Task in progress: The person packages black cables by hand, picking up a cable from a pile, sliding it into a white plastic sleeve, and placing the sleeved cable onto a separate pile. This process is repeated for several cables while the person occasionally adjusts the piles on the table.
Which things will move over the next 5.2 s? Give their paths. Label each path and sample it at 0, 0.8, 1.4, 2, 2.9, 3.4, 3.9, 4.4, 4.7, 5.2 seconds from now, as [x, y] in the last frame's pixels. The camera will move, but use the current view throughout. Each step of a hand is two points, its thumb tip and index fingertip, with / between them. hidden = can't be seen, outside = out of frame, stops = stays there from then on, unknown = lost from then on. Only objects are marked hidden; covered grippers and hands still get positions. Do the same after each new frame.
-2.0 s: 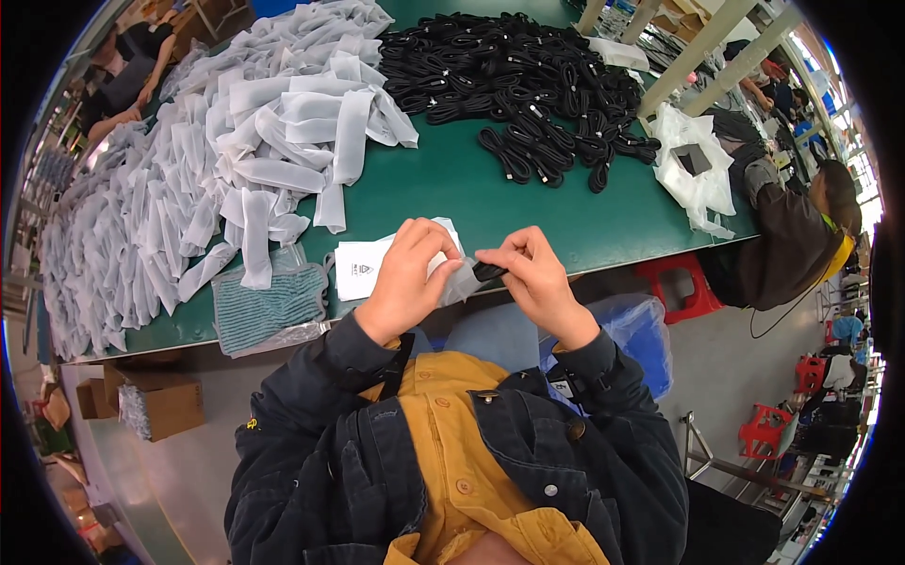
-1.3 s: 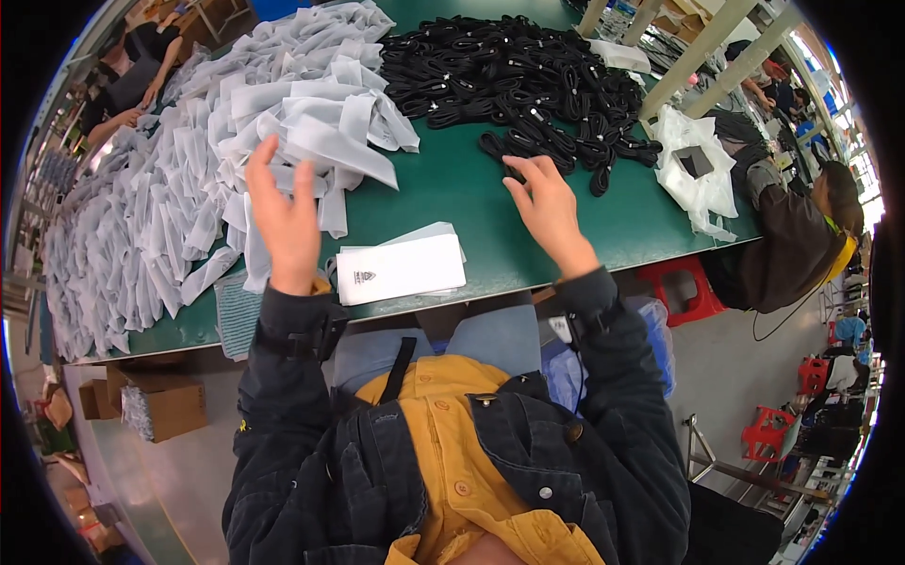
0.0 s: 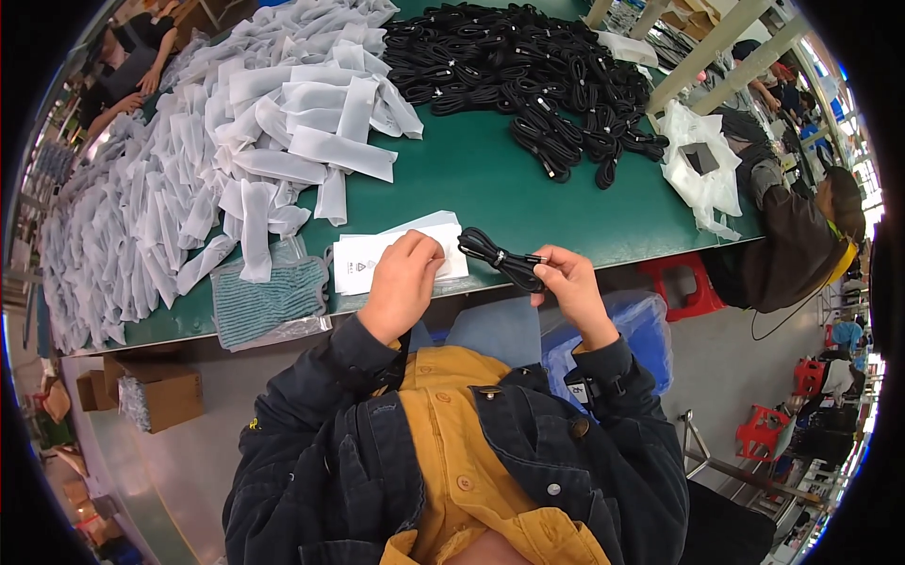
coiled black cable: [501, 258] [493, 258] [487, 273] [483, 263] [481, 270] [457, 224] hidden hidden hidden hidden
white plastic sleeve: [393, 260] [388, 256] [388, 263] [382, 245] [399, 234] [445, 224] [410, 187] [378, 155] [361, 138] [361, 138]
coiled black cable: hidden hidden hidden hidden hidden hidden hidden hidden [553, 190] [505, 239]
white plastic sleeve: hidden hidden hidden hidden hidden hidden [440, 251] [440, 251] [410, 253] [396, 257]
left hand: [435, 258]/[434, 254] [433, 262]/[432, 256] [434, 263]/[432, 258] [423, 260]/[423, 254] [444, 259]/[443, 256] [436, 201]/[444, 205] [375, 225]/[380, 203] [430, 260]/[426, 253] [441, 253]/[435, 252] [442, 257]/[436, 252]
right hand: [533, 268]/[527, 264] [522, 265]/[518, 269] [515, 276]/[510, 280] [508, 269]/[503, 268] [489, 286]/[484, 262] [467, 244]/[460, 229] [635, 141]/[641, 137] [519, 147]/[548, 119] [543, 205]/[564, 178] [533, 250]/[521, 235]

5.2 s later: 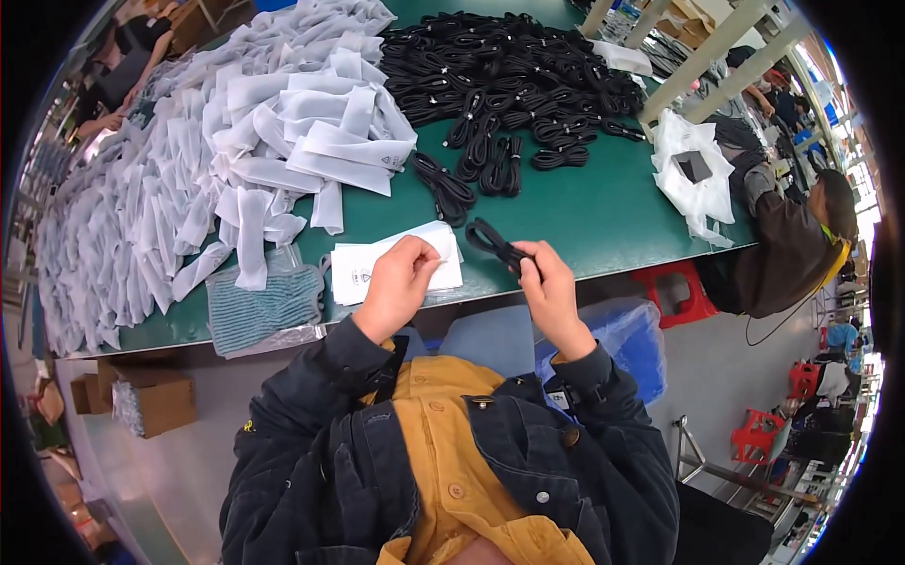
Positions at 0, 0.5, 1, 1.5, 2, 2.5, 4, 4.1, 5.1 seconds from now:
coiled black cable: [499, 249] [489, 259] [476, 279] [474, 275] hidden hidden hidden hidden hidden
white plastic sleeve: [392, 266] [390, 262] [396, 260] [438, 261] [349, 157] [374, 178] stops
coiled black cable: [448, 181] [448, 181] [448, 181] [448, 181] [447, 182] [487, 217] [494, 272] [491, 273] [495, 262]
left hand: [437, 266]/[431, 260] [438, 263]/[434, 257] [436, 266]/[431, 261] [435, 255]/[429, 252] [312, 127]/[319, 115] [441, 267]/[437, 259] [430, 268]/[427, 264] stops
right hand: [527, 259]/[516, 244] [509, 272]/[503, 257] [501, 288]/[491, 269] [469, 293]/[462, 277] [454, 186]/[459, 171] [500, 230]/[492, 219] [510, 284]/[502, 275] [508, 286]/[501, 274] [505, 277]/[504, 261]

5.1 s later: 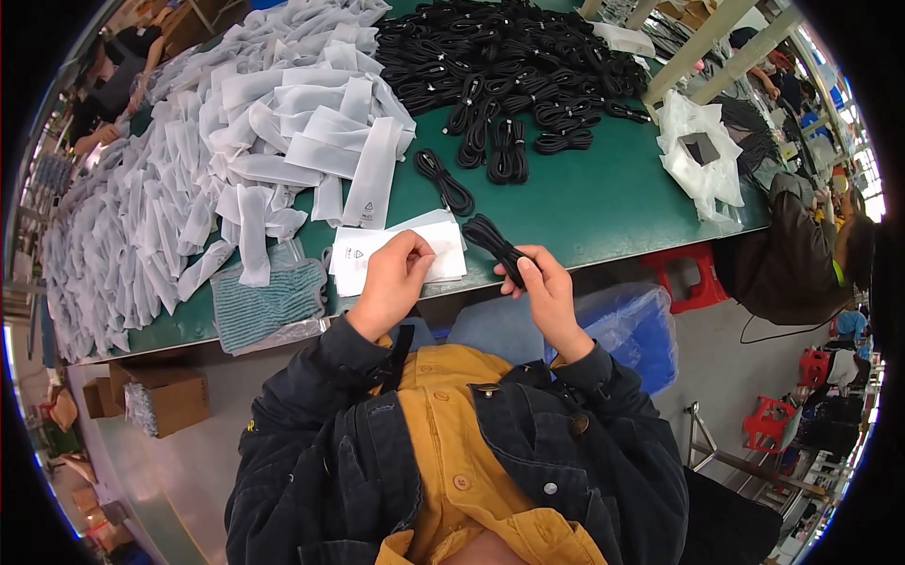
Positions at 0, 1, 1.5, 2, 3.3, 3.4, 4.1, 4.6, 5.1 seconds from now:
coiled black cable: [499, 250] [491, 255] [494, 263] [454, 217] hidden hidden hidden hidden hidden
white plastic sleeve: [392, 257] [391, 261] [399, 247] [442, 222] [332, 141] [332, 141] [332, 141] [332, 141] hidden
coiled black cable: [444, 182] [444, 182] [444, 182] [444, 182] [514, 226] [510, 239] [493, 273] [484, 248] hidden
white plastic sleeve: hidden hidden hidden hidden [400, 255] [396, 259] [396, 241] [444, 246] [376, 172]
left hand: [427, 260]/[425, 258] [432, 251]/[428, 251] [450, 258]/[447, 257] [428, 196]/[433, 192] [433, 255]/[429, 252] [432, 256]/[426, 253] [433, 269]/[439, 262] [443, 239]/[436, 235] [329, 138]/[336, 130]
right hand: [510, 266]/[509, 249] [502, 268]/[510, 245] [491, 270]/[493, 249] [474, 223]/[471, 195] [513, 244]/[508, 231] [515, 252]/[512, 237] [494, 272]/[486, 275] [484, 261]/[485, 231] [496, 175]/[498, 149]

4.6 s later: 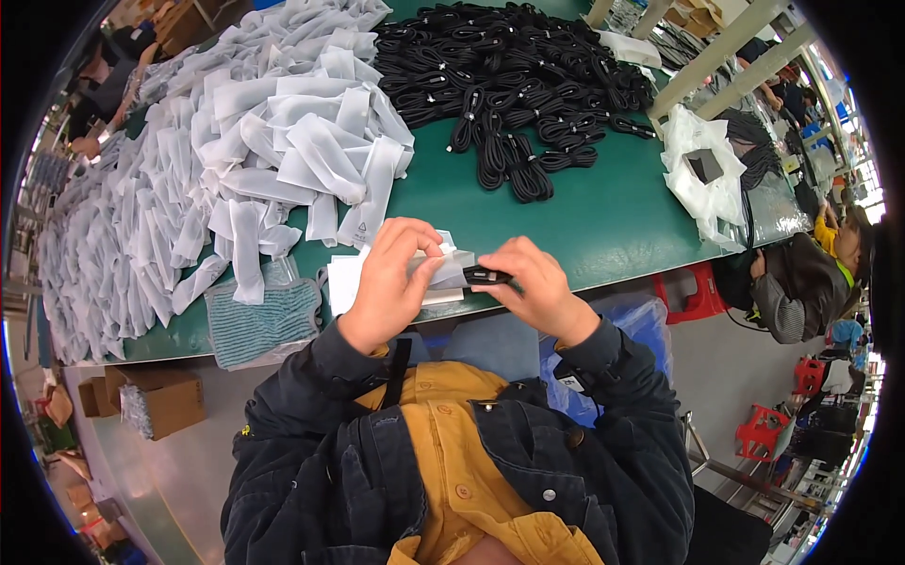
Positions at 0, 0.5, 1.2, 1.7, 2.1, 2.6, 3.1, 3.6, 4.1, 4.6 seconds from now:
white plastic sleeve: [440, 268] [371, 190] [319, 143] [319, 143] [319, 143] [319, 143] hidden hidden hidden hidden
coiled black cable: [536, 171] [540, 183] [544, 196] [473, 282] [482, 281] [437, 229] hidden hidden hidden hidden
white plastic sleeve: hidden [397, 280] [388, 282] [386, 281] [439, 287] [426, 232] [334, 160] stops
coiled black cable: [519, 172] [519, 172] [519, 172] [519, 172] [519, 172] [519, 172] [521, 177] [507, 258] [494, 298] [457, 235]
white plastic sleeve: hidden hidden hidden hidden hidden [409, 281] [409, 281] [391, 279] [400, 286] [436, 249]
left hand: [440, 262]/[432, 259] [322, 156]/[330, 146] [441, 279]/[436, 272] [432, 278]/[426, 273] [443, 275]/[440, 270] [425, 215]/[431, 218] [401, 244]/[396, 224] [438, 275]/[433, 270] [449, 291]/[448, 288] [421, 226]/[419, 222]
right hand: [481, 284]/[482, 256] [495, 198]/[499, 170] [542, 220]/[547, 200] [504, 297]/[488, 279] [482, 291]/[477, 263] [449, 250]/[438, 233] [521, 197]/[530, 180] [529, 272]/[525, 266] [509, 296]/[505, 302] [488, 261]/[486, 236]

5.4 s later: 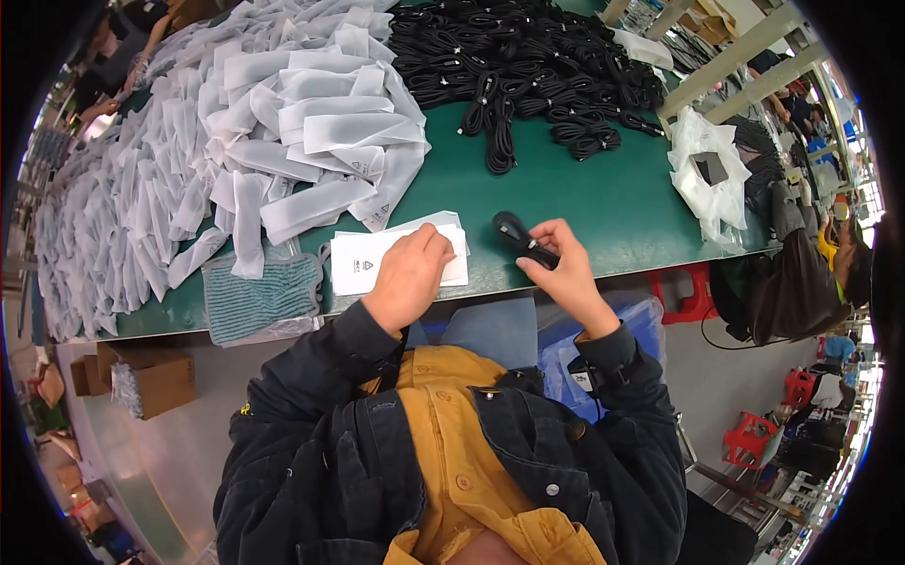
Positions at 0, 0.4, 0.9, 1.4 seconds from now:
coiled black cable: [526, 242] [497, 260] [484, 272] hidden
white plastic sleeve: [396, 258] [394, 262] [446, 272] [419, 175]
left hand: [449, 259]/[443, 252] [440, 257]/[438, 252] [450, 258]/[450, 252] [370, 136]/[384, 129]
right hand: [527, 253]/[536, 229] [507, 270]/[507, 255] [488, 276]/[486, 255] [480, 196]/[477, 161]

